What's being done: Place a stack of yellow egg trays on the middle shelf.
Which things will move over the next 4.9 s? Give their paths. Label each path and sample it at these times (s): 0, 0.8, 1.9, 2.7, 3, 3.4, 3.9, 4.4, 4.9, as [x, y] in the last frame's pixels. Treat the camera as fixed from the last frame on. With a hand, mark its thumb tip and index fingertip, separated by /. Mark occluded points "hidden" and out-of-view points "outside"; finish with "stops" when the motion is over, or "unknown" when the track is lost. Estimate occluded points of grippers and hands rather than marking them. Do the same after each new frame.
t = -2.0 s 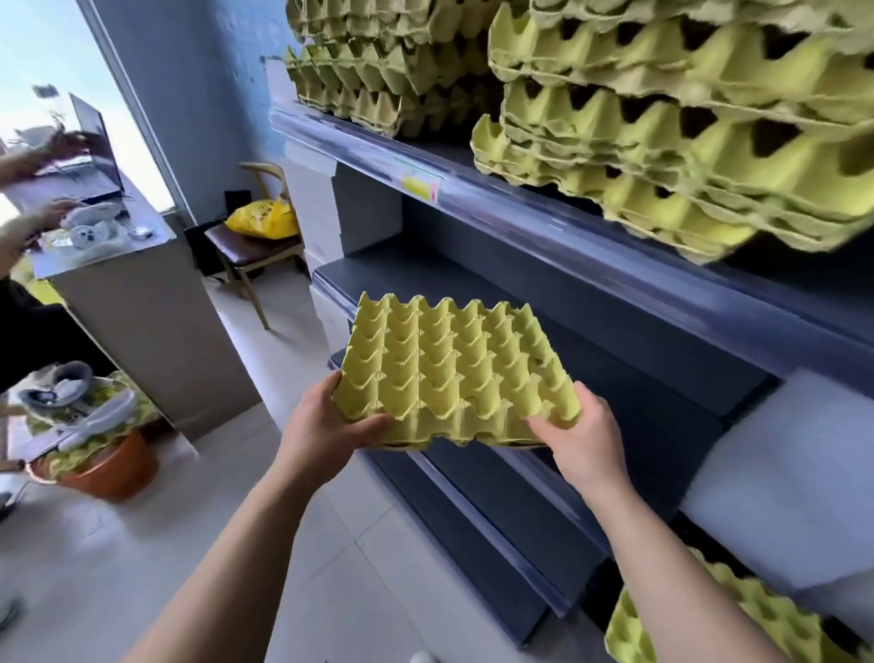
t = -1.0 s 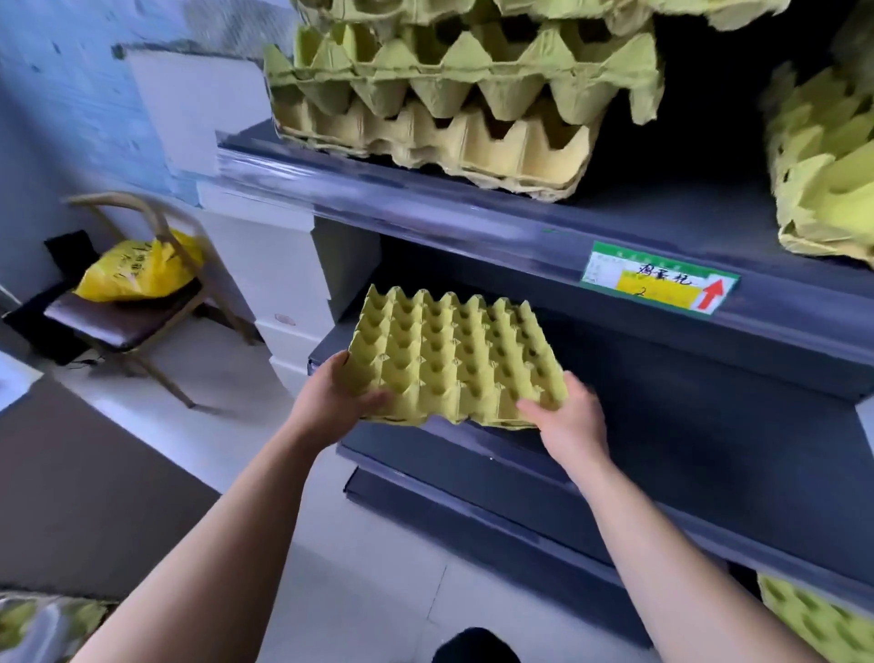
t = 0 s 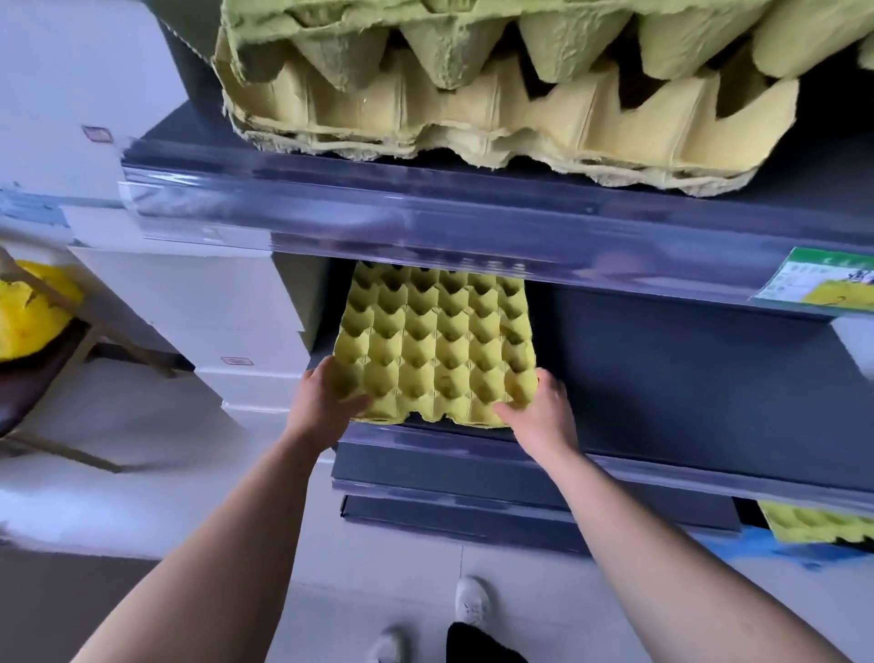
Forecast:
yellow egg tray stack: [434, 342] [414, 335] stops
left hand: [373, 404]/[354, 378] [681, 513]/[654, 481] outside outside outside outside outside outside outside
right hand: [496, 400]/[536, 370] [828, 593]/[849, 559] outside outside outside outside outside outside outside

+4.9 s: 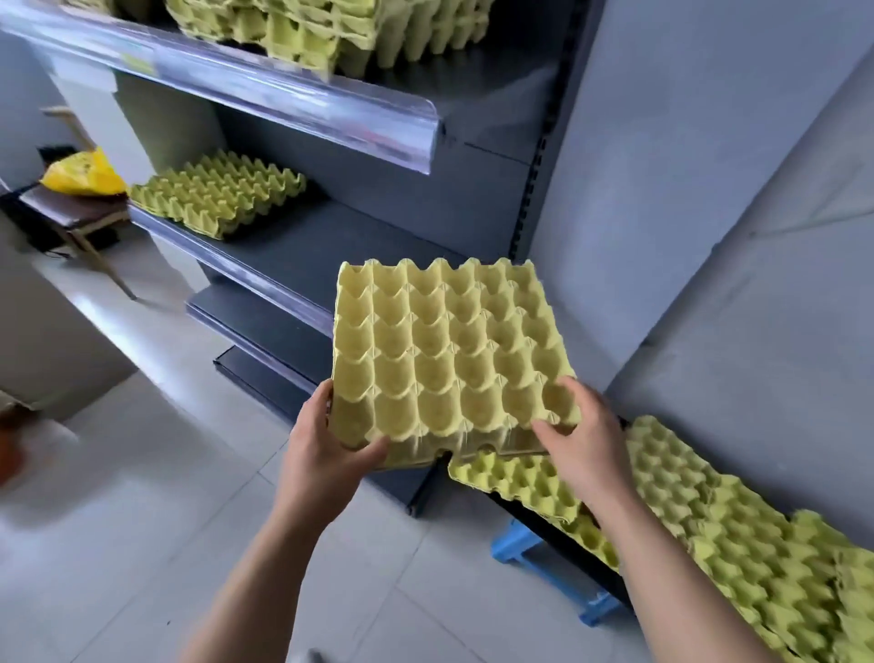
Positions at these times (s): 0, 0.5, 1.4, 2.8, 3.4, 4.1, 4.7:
pale yellow egg tray stack: [448, 355] [234, 281] [215, 190] [229, 193] stops
left hand: [394, 438]/[362, 384] [128, 336]/[102, 287] [132, 202]/[125, 180] [153, 195]/[163, 188] [227, 277]/[241, 275] [491, 465]/[515, 453] [851, 631]/[866, 614]
right hand: [534, 418]/[558, 377] [287, 315]/[316, 283] [237, 203]/[256, 190] [208, 207]/[228, 203] [244, 312]/[269, 314] [524, 597]/[565, 607] outside

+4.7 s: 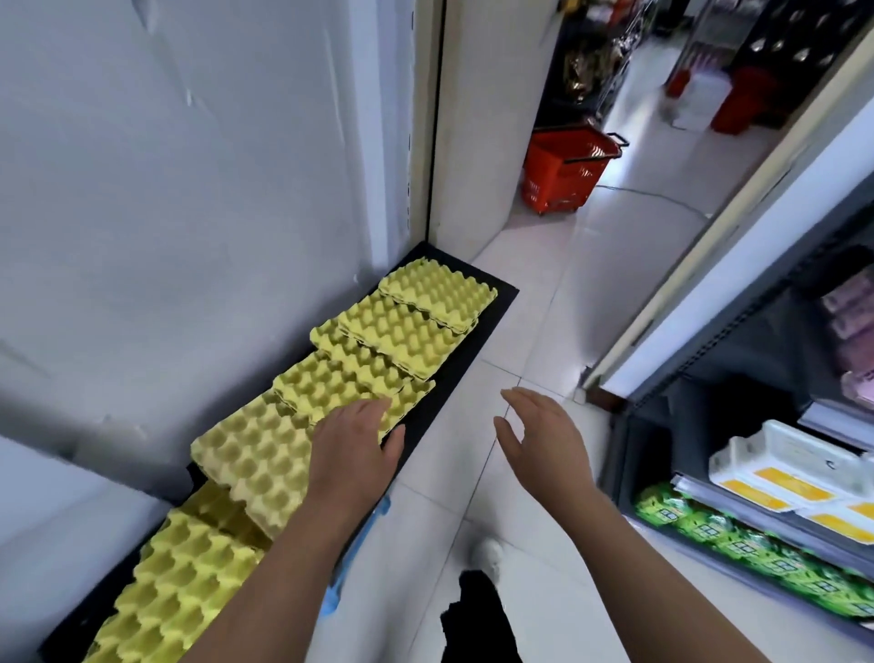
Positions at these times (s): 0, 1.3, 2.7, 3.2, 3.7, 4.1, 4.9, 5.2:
yellow egg tray stack: [438, 293] [443, 283] [421, 247] [335, 324] outside outside hidden hidden
left hand: [395, 429]/[383, 408] [469, 306]/[430, 299] [475, 264]/[412, 267] [438, 341]/[338, 381] outside unknown
right hand: [502, 420]/[505, 394] [488, 276]/[489, 269] [470, 230]/[458, 210] [406, 274]/[375, 244] [242, 548]/[169, 506] outside unknown

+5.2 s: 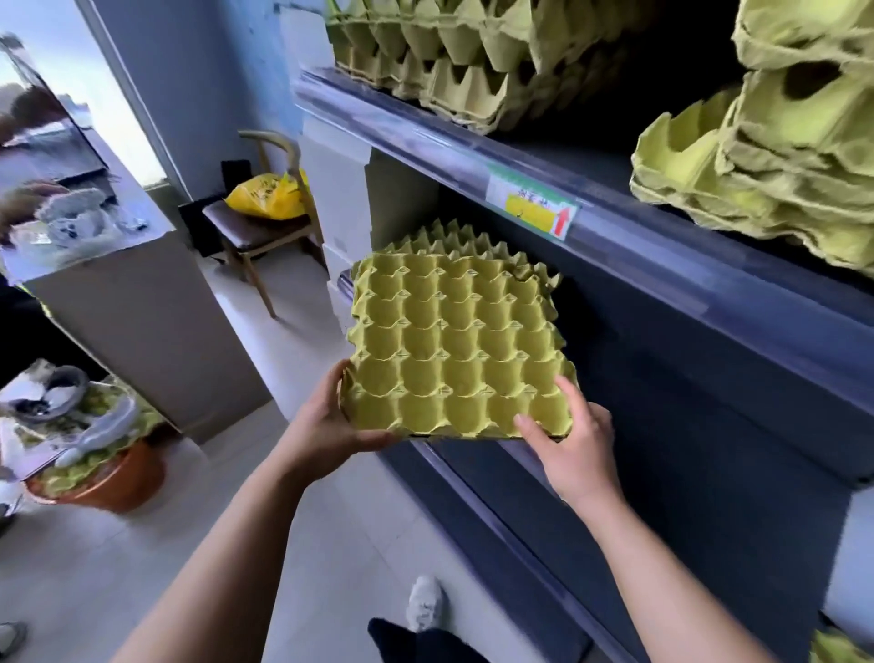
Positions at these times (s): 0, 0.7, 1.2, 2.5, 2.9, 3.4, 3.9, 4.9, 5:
yellow egg tray stack: [457, 344] [463, 269] [463, 276] hidden hidden hidden hidden hidden hidden
left hand: [401, 440]/[369, 360] [406, 291]/[397, 246] [400, 291]/[405, 255] outside outside outside outside outside outside
right hand: [519, 419]/[556, 373] [487, 314]/[530, 300] [468, 311]/[508, 309] outside outside unknown

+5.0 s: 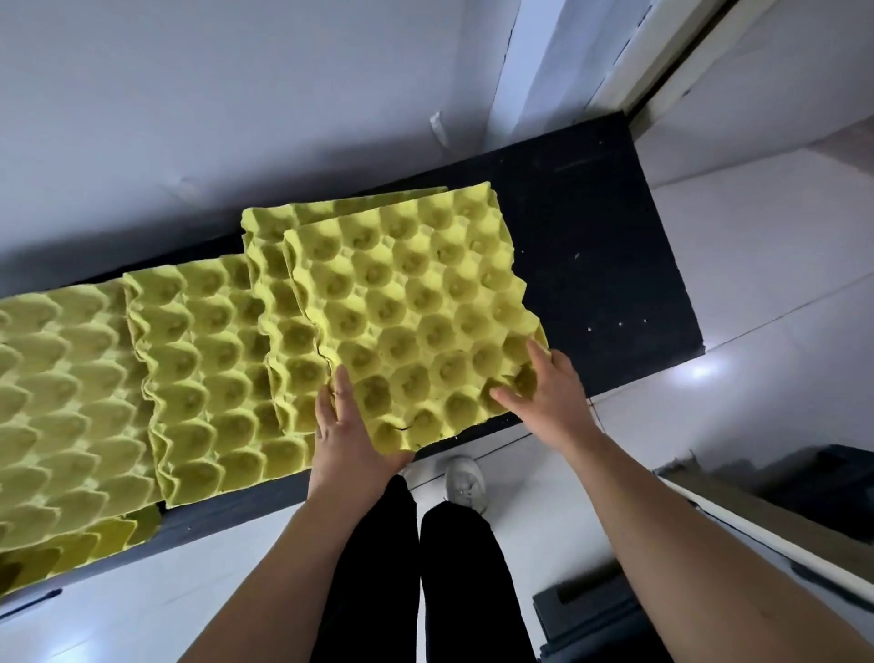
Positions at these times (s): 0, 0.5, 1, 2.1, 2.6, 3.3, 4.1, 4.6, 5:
yellow egg tray stack: [417, 317] [419, 313] [311, 300] hidden hidden hidden hidden hidden hidden
left hand: [412, 450]/[332, 360] [417, 448]/[326, 346] [348, 548]/[119, 417] unknown
right hand: [492, 387]/[528, 338] [509, 394]/[533, 340] [500, 413]/[537, 290] unknown

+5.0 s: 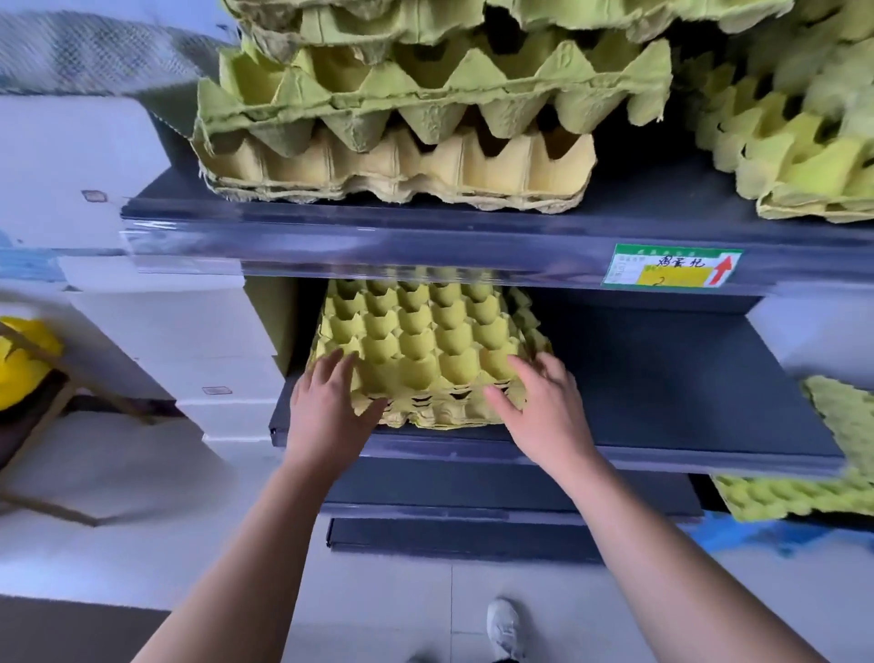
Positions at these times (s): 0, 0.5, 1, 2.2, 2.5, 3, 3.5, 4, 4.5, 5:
yellow egg tray stack: [417, 339] [446, 345] hidden hidden hidden hidden hidden hidden hidden hidden
left hand: [384, 401]/[352, 357] [644, 482]/[623, 460] outside outside outside outside outside outside outside outside
right hand: [489, 385]/[507, 357] [768, 503]/[766, 481] outside outside outside outside outside outside outside outside

